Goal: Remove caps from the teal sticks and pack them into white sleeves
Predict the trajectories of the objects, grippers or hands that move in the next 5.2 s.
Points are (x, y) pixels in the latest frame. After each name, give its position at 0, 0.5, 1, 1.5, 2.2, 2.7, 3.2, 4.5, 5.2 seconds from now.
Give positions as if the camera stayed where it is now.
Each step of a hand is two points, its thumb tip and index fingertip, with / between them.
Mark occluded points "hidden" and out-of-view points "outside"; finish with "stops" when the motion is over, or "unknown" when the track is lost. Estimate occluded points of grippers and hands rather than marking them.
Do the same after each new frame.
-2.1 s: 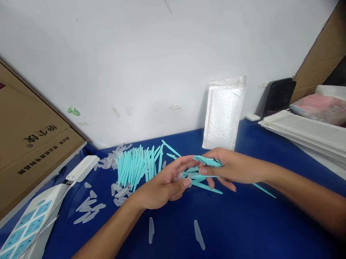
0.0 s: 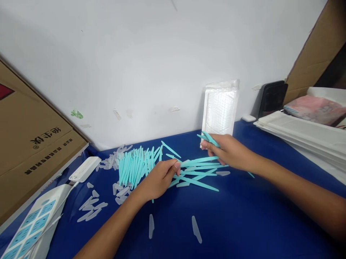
bunch of teal sticks: (212, 141) (240, 127) (213, 139) (208, 138) (203, 144) (200, 148) (202, 149) (198, 151) (203, 143)
left hand: (180, 163)/(178, 177) (179, 163)/(174, 177) (179, 163)/(173, 178) (170, 158)/(177, 160) (170, 151)/(175, 162) (174, 152)/(173, 159) (175, 152)/(175, 160) (176, 154)/(177, 160) (175, 153)/(178, 163)
right hand: (201, 144)/(204, 151) (218, 124)/(221, 125) (203, 138)/(203, 139) (201, 140)/(199, 146) (197, 149)/(203, 158) (194, 153)/(201, 164) (194, 155)/(197, 160) (191, 158)/(192, 161) (198, 148)/(199, 151)

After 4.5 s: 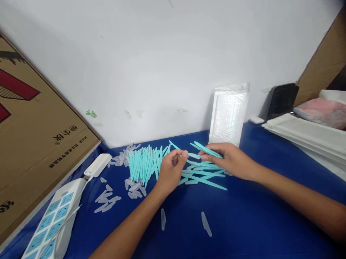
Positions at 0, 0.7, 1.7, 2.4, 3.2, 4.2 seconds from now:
bunch of teal sticks: (209, 151) (213, 143) (209, 152) (209, 157) (208, 151) (211, 139)
left hand: (187, 153)/(188, 159) (187, 152)/(188, 161) (192, 158)/(191, 150) (191, 156)/(191, 155) (177, 155)/(184, 150) (181, 157)/(185, 160)
right hand: (203, 157)/(202, 160) (208, 148)/(208, 151) (205, 158)/(211, 166) (205, 164)/(212, 165) (206, 154)/(212, 165) (210, 144)/(204, 151)

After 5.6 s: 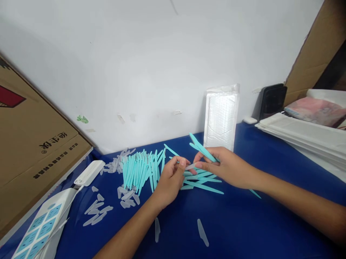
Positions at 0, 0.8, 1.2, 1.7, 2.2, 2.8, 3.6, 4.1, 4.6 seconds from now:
bunch of teal sticks: (204, 150) (197, 144) (196, 151) (197, 151) (194, 157) (197, 152) (205, 161) (223, 174) (219, 164)
left hand: (185, 158)/(191, 167) (183, 158)/(184, 160) (182, 158)/(182, 156) (180, 156)/(179, 154) (192, 167)/(192, 165) (175, 155)/(174, 159) (172, 156)/(172, 157) (174, 156)/(174, 158) (188, 164)/(187, 168)
right hand: (194, 166)/(197, 168) (202, 147)/(207, 159) (198, 154)/(209, 164) (198, 152)/(210, 162) (197, 161)/(207, 170) (201, 154)/(206, 162) (208, 175)/(218, 173) (234, 188)/(239, 185) unknown

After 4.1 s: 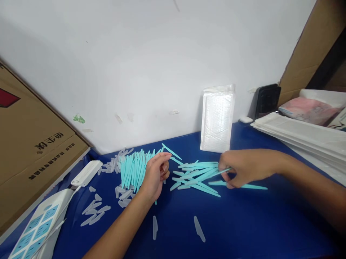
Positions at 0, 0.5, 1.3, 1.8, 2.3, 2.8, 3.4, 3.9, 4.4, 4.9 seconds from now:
bunch of teal sticks: (219, 172) (216, 163) (210, 147) (203, 150) (203, 151) (201, 153) (199, 155) (197, 157) (199, 158) (198, 162)
clear plastic cap: (222, 173) (222, 173) (206, 154) (193, 167) hidden hidden (176, 157) (179, 157) (179, 159) (182, 164)
left hand: (171, 155)/(171, 157) (185, 163)/(184, 166) (183, 160)/(182, 164) (192, 166)/(193, 176) (191, 171)/(193, 169) (192, 174)/(191, 174) (177, 155)/(179, 155) (177, 154)/(178, 156) (177, 155)/(179, 160) (182, 158)/(182, 164)

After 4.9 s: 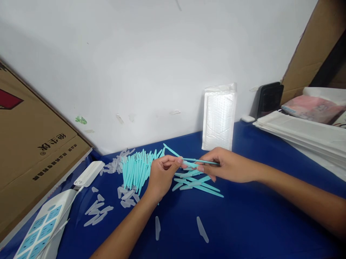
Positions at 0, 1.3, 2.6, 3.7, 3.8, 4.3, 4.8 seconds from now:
bunch of teal sticks: (200, 162) (201, 149) (198, 151) (201, 159) (199, 157) hidden hidden
clear plastic cap: (202, 229) (212, 227) (178, 156) (186, 163) (184, 160) hidden hidden
clear plastic cap: (158, 228) (158, 228) (158, 228) (158, 228) (158, 228) (158, 231) (180, 207)
left hand: (183, 158)/(184, 164) (218, 248)/(213, 213) (179, 159)/(180, 158) (185, 162)/(186, 161) (180, 158)/(181, 160) (160, 228)/(167, 210) (181, 210)/(174, 205)
right hand: (197, 172)/(213, 179) (203, 146)/(207, 156) (201, 152)/(200, 154) (198, 160)/(195, 163) (198, 159)/(196, 161) (201, 152)/(199, 155) (192, 155)/(191, 158)

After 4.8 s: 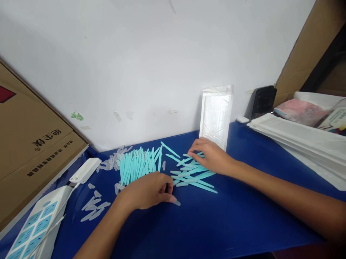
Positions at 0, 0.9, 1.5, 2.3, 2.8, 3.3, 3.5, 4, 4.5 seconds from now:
clear plastic cap: (176, 201) (168, 158) (177, 160) (179, 163) (181, 164) hidden hidden hidden hidden
teal stick: (175, 158) (178, 139) (193, 155) (195, 160) (195, 161) hidden hidden hidden hidden
teal stick: (170, 150) (170, 150) (170, 150) (170, 150) (170, 150) (170, 150) (170, 150) (168, 150) (189, 145)
clear plastic cap: (164, 165) (164, 165) (164, 165) (164, 165) (164, 165) (164, 165) (164, 165) (162, 166) (171, 158)
left hand: (177, 204)/(170, 200) (168, 160)/(166, 162) (176, 160)/(176, 160) (178, 162)/(178, 162) (180, 163)/(180, 163) (166, 158)/(164, 158) (158, 158)/(152, 162) (167, 164)/(165, 167) (172, 158)/(175, 154)
right hand: (189, 153)/(188, 156) (173, 135)/(172, 139) (198, 156)/(191, 156) (199, 160)/(191, 160) (198, 162)/(190, 161) (197, 159)/(195, 162) (188, 151)/(189, 154) (171, 153)/(174, 154) (197, 147)/(198, 149)

